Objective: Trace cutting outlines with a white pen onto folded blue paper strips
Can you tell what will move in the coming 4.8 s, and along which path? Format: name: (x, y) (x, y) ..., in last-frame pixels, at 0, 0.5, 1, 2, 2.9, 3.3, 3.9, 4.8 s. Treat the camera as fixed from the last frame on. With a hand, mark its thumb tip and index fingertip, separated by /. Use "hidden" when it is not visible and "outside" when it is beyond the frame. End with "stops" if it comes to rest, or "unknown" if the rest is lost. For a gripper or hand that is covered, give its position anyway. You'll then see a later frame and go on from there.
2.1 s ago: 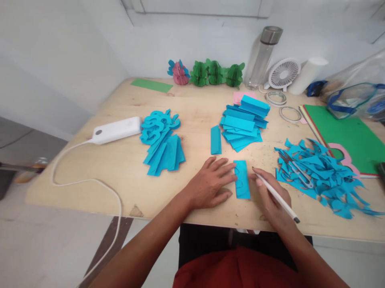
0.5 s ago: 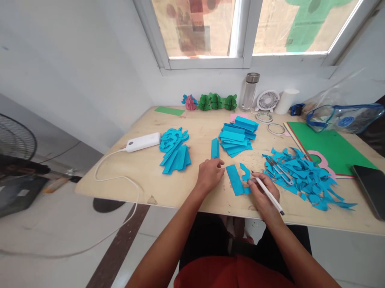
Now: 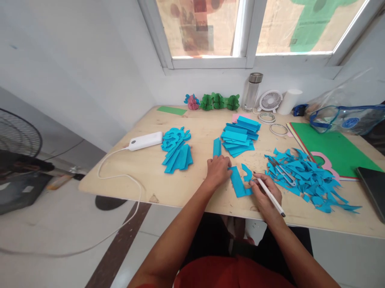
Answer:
white pen: (270, 196) (271, 198) (269, 196) (269, 195) (271, 195) (275, 195) (252, 163) (247, 156)
folded blue paper strip: (238, 182) (218, 176) (195, 147) (199, 155) stops
curvy blue paper template: (247, 176) (247, 178) (246, 177) (247, 176) (248, 176) (251, 175) (233, 167) (235, 168)
folded blue paper strip: (217, 147) (217, 147) (217, 147) (222, 157) (222, 158) (232, 166) (231, 171) (232, 167)
left hand: (228, 170)/(230, 168) (206, 167)/(208, 167) (217, 157)/(214, 149) (217, 166)/(218, 167) (213, 163)/(213, 168) (229, 170)/(222, 176) (231, 172)/(225, 180) (238, 178)/(228, 183)
right hand: (251, 182)/(254, 176) (251, 182)/(254, 177) (251, 182)/(253, 177) (250, 181)/(253, 176) (251, 181)/(254, 176) (253, 180)/(257, 175) (235, 156)/(238, 153) (236, 154)/(237, 150)

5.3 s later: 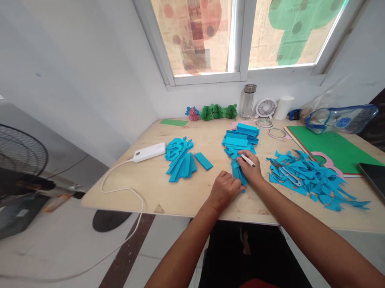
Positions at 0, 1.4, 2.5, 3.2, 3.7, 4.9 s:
white pen: (247, 160) (260, 189) (253, 185) (247, 184) (248, 187) (244, 188)
folded blue paper strip: (236, 170) (240, 178) (240, 175) (236, 175) stops
folded blue paper strip: (242, 176) (263, 152) stops
left hand: (245, 184)/(236, 190) (235, 191)/(239, 185) (241, 190)/(240, 181) (235, 189)/(236, 181) (236, 188)/(236, 182) (234, 188)/(235, 178)
right hand: (238, 158)/(237, 155) (247, 180)/(245, 175) (246, 182)/(240, 170) (241, 181)/(234, 170) (240, 182)/(234, 170) (238, 184)/(230, 171)

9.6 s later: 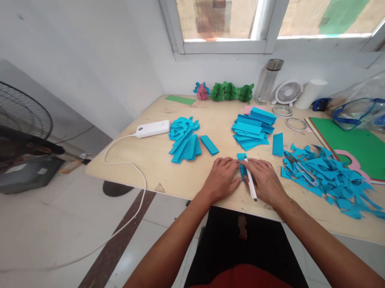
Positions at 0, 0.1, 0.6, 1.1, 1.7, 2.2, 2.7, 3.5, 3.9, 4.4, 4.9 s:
white pen: (250, 181) (250, 181) (250, 181) (251, 180) (251, 179) (253, 179) (268, 172) (260, 178) (260, 180) (258, 179) (269, 171)
right hand: (246, 175)/(239, 161) (246, 175)/(239, 161) (246, 175)/(239, 162) (246, 176)/(238, 161) (247, 175)/(239, 160) (249, 175)/(240, 161) (258, 166)/(254, 158) (252, 171)/(246, 165) (251, 171)/(246, 165) (252, 172)/(245, 164) (254, 163)/(249, 156)

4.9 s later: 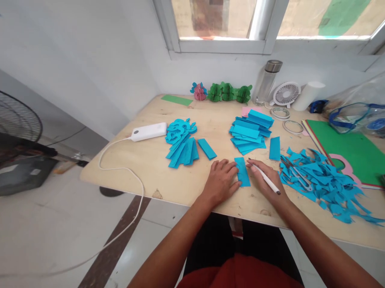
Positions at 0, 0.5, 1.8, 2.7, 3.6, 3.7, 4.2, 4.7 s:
white pen: (265, 178) (249, 179) (254, 154) (254, 155) (254, 155) (255, 156) (256, 159) (260, 163)
right hand: (251, 170)/(246, 162) (244, 170)/(235, 162) (241, 154)/(241, 156) (241, 155)/(241, 157) (241, 156)/(241, 158) (241, 156)/(241, 158) (243, 158)/(243, 159) (246, 161)/(246, 164)

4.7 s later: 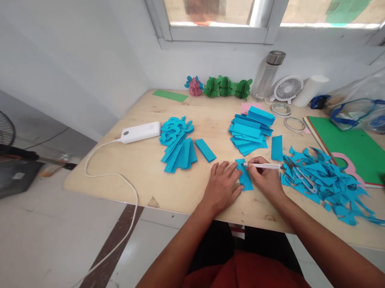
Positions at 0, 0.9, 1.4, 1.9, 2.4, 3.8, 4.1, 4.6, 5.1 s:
white pen: (263, 166) (269, 173) (270, 176) (270, 178) (270, 177) (277, 187) (281, 190) (276, 194) (270, 201)
right hand: (249, 164)/(248, 167) (253, 171)/(252, 173) (254, 175)/(254, 176) (254, 177)/(253, 178) (254, 176)/(253, 178) (259, 184)/(259, 185) (261, 186)/(259, 187) (255, 191)/(255, 194) (255, 191)/(249, 184)

